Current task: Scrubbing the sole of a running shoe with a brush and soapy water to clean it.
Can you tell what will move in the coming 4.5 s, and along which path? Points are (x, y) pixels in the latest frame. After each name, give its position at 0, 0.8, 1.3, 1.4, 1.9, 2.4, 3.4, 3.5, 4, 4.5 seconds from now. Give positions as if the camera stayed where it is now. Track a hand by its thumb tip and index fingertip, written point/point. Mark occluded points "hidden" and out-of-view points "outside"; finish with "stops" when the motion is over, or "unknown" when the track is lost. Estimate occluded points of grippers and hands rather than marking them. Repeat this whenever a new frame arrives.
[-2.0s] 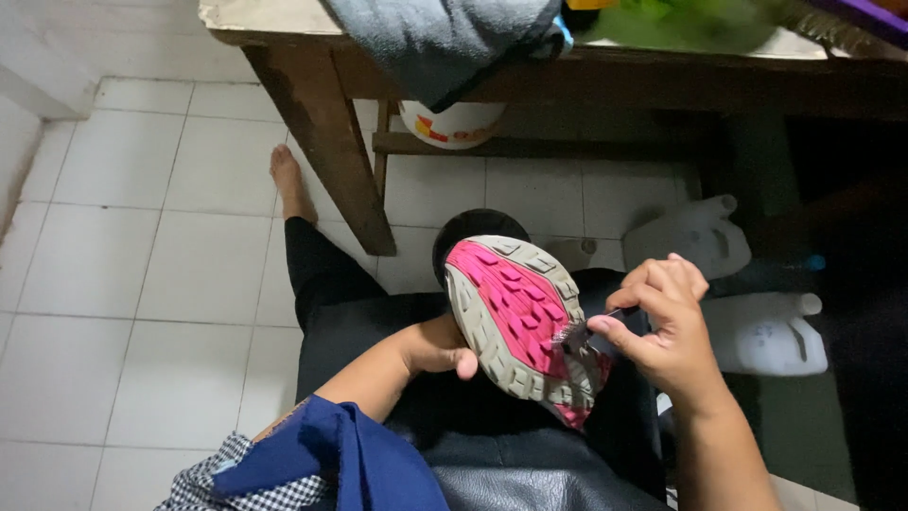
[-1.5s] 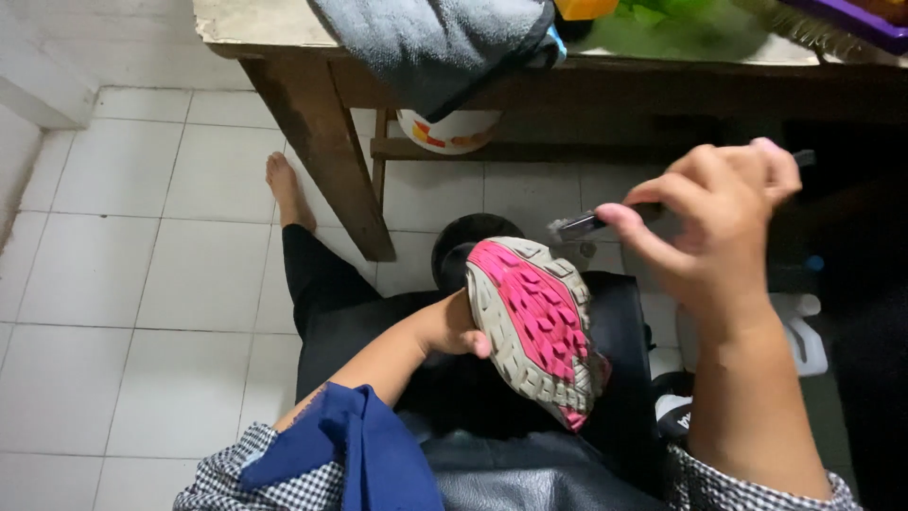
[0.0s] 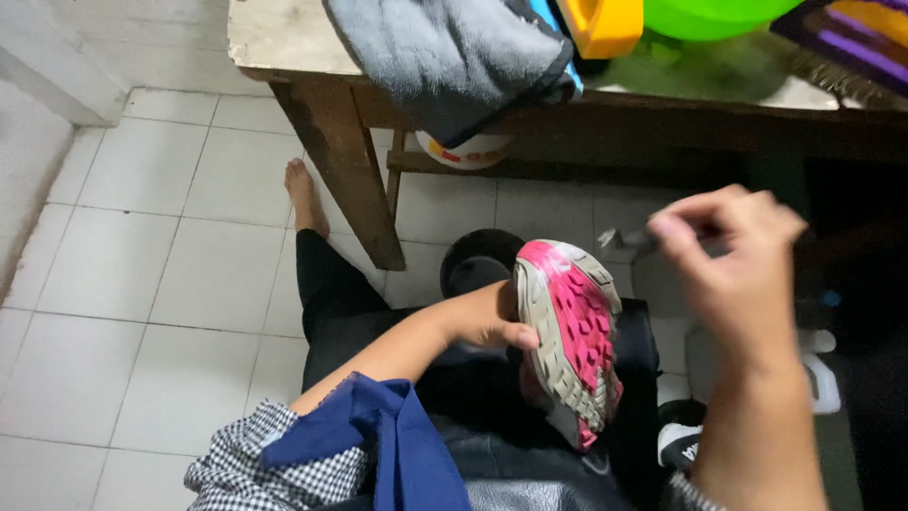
pink and grey running shoe: (567, 338) (584, 358) (582, 375) (574, 390) (539, 357) (531, 328) (557, 341) (555, 348) (563, 346) (557, 369)
slim black scrubbing brush: (681, 238) (578, 241) (576, 249) (564, 265) (603, 272) (617, 198) (653, 208) (629, 267) (654, 207) (610, 259)
right hand: (657, 224)/(662, 226) (522, 285)/(569, 231) (513, 305)/(564, 245) (503, 313)/(556, 249) (519, 251)/(562, 284) (558, 191)/(586, 220) (630, 184)/(650, 216) (602, 208)/(632, 266) (628, 178)/(639, 206) (559, 237)/(585, 277)

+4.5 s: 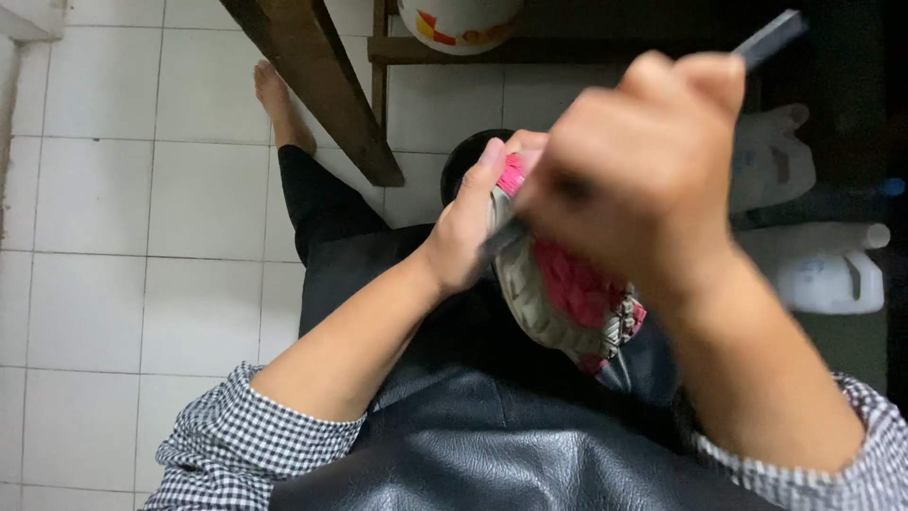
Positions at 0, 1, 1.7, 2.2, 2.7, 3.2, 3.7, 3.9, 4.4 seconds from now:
pink and grey running shoe: (565, 284) (559, 252) (547, 257) (504, 225) (546, 250) (511, 202) (547, 245) (547, 260) (534, 251)
slim black scrubbing brush: (638, 139) (666, 127) (694, 82) (613, 176) (716, 114) (589, 198) (719, 74) (622, 129) (688, 122)
left hand: (495, 137)/(570, 152) (493, 129)/(559, 149) (483, 138)/(545, 153) (474, 143)/(535, 158) (479, 134)/(540, 148) (474, 124)/(534, 137) (472, 126)/(536, 142) (475, 120)/(537, 135) (459, 129)/(524, 141)
right hand: (570, 114)/(604, 166) (586, 131)/(621, 175) (602, 76)/(629, 122) (573, 142)/(601, 193) (638, 111)/(679, 140) (535, 186)/(559, 225) (641, 67)/(671, 113) (544, 133)/(574, 169) (606, 100)/(645, 150)

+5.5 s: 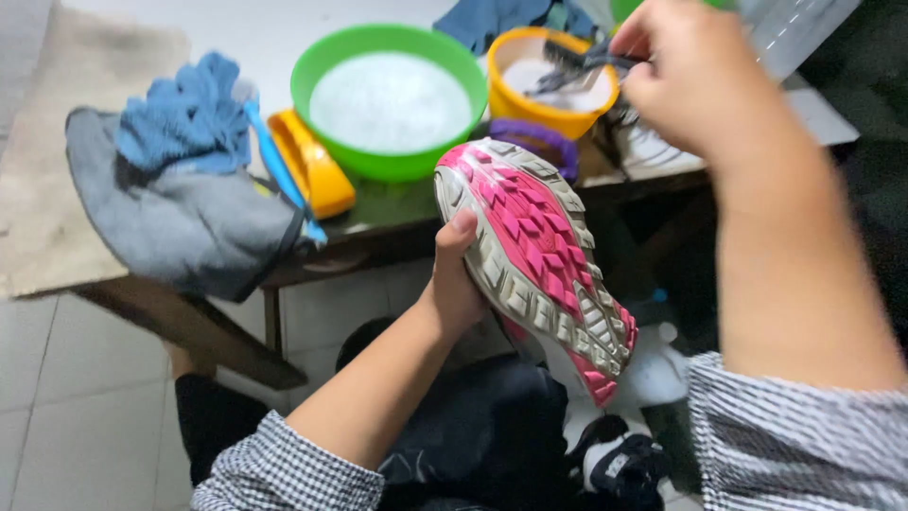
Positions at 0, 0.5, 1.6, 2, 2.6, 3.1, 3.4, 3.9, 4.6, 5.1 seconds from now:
pink and grey running shoe: (533, 255) (560, 230) (386, 427) (380, 412) (392, 431) (387, 431) (388, 430) (387, 425) (388, 427) (378, 432)
slim black scrubbing brush: (631, 61) (606, 71) (440, 311) (420, 378) (439, 334) (437, 324) (435, 314) (435, 345) (439, 349) (475, 311)
left hand: (467, 218)/(529, 183) (492, 181)/(537, 154) (311, 381)/(364, 347) (323, 382)/(388, 361) (321, 384)/(386, 358) (322, 384)/(379, 356) (324, 384)/(380, 351) (319, 387)/(360, 344) (318, 388)/(361, 341) (307, 407)/(352, 355)
right hand: (634, 88)/(608, 71) (609, 75)/(586, 78) (384, 344)/(406, 334) (366, 412)/(397, 394) (380, 368)/(411, 356) (378, 353)/(412, 348) (377, 342)/(405, 346) (382, 351)/(412, 345) (389, 365)/(413, 371) (428, 329)/(450, 333)

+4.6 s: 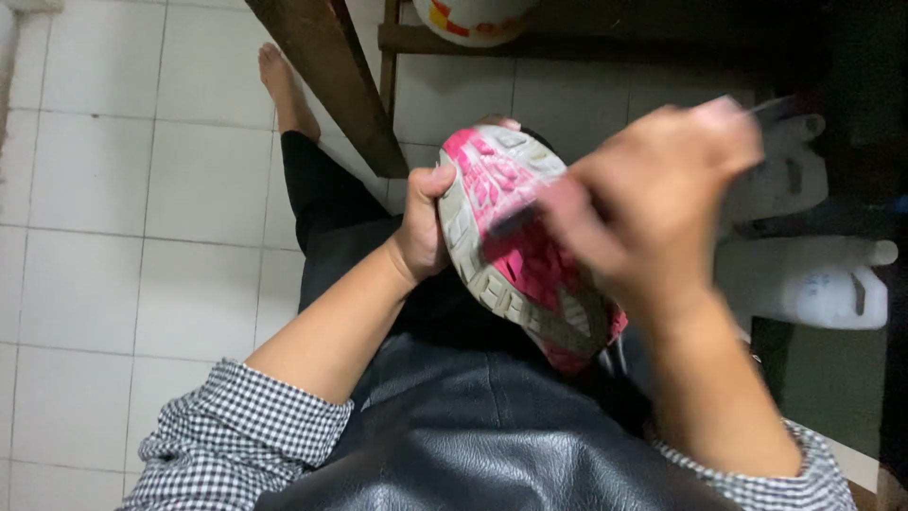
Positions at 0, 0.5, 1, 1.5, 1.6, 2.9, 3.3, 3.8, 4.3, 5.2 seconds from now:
slim black scrubbing brush: (636, 168) (711, 127) (681, 139) (626, 179) (641, 177) (700, 127) (642, 150) (706, 85) (671, 89) (626, 109)
left hand: (451, 171)/(513, 128) (442, 188)/(505, 141) (442, 191)/(505, 140) (439, 179)/(501, 135) (437, 181)/(499, 137) (441, 185)/(505, 138) stops
right hand: (552, 170)/(581, 188) (620, 136)/(649, 152) (613, 148)/(633, 162) (593, 161)/(615, 178) (604, 155)/(623, 172) (635, 104)/(671, 140) (598, 111)/(639, 154) (633, 75)/(662, 101) (595, 85)/(637, 119) (560, 89)/(594, 132)

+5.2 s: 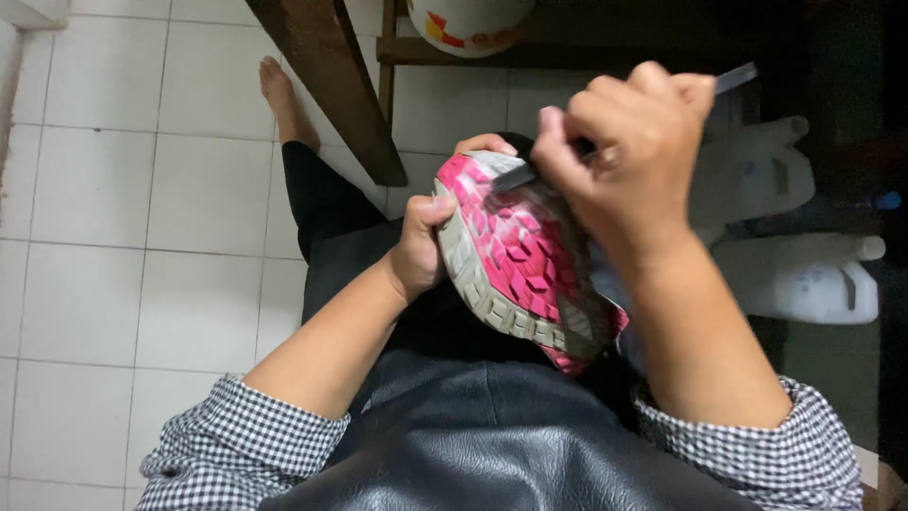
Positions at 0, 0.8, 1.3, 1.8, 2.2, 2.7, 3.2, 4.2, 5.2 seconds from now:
pink and grey running shoe: (522, 258) (520, 267) (522, 271) (520, 265) (524, 277) (519, 271) (517, 270) (515, 282) (600, 238)
slim black scrubbing brush: (621, 131) (643, 133) (625, 132) (680, 131) (614, 154) (691, 101) (645, 145) (681, 118) (728, 205)
left hand: (449, 206)/(504, 159) (455, 223)/(509, 169) (444, 200)/(502, 165) (444, 206)/(504, 172) (452, 219)/(514, 181) (449, 216)/(507, 181) (439, 218)/(499, 183) (436, 210)/(494, 177) (567, 213)/(607, 75)
right hand: (557, 110)/(591, 153) (563, 122)/(608, 165) (552, 109)/(585, 154) (611, 107)/(650, 157) (563, 126)/(602, 169) (614, 93)/(645, 136) (591, 135)/(630, 173) (592, 109)/(621, 149) (726, 206)/(726, 178)

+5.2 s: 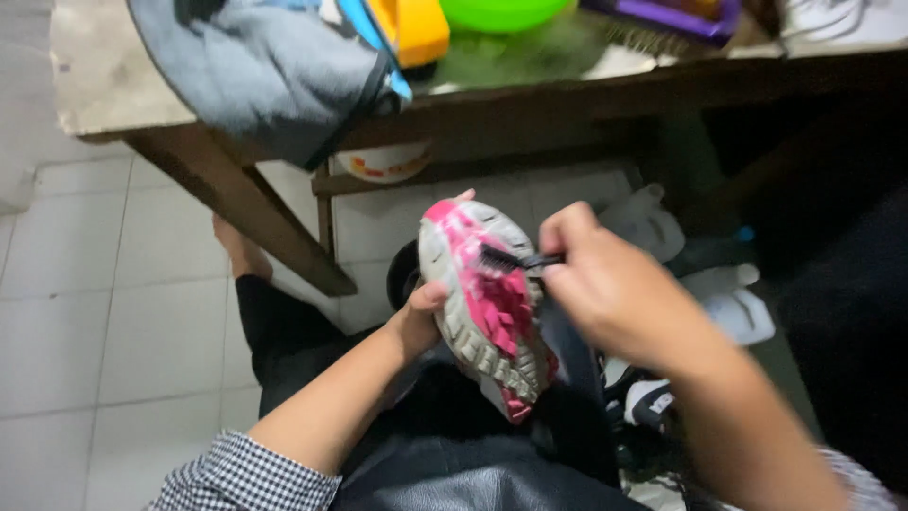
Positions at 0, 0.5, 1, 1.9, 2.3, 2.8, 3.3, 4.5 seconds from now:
pink and grey running shoe: (485, 301) (664, 83) (652, 94) (463, 337) (468, 329) (476, 333) (474, 325) (473, 325)
slim black scrubbing brush: (560, 260) outside outside (508, 274) (507, 259) (533, 243) (548, 215) (517, 260)
left hand: (449, 287)/(465, 191) (586, 33)/outside (567, 53)/outside (417, 300)/(473, 286) (418, 280)/(472, 272) (429, 273)/(478, 273) (429, 270)/(474, 272) (428, 265)/(478, 271)
right hand: (556, 261)/(556, 242) outside outside (464, 275)/(491, 296) (464, 253)/(499, 274) (475, 253)/(512, 276) (494, 231)/(522, 248) (488, 242)/(501, 269)

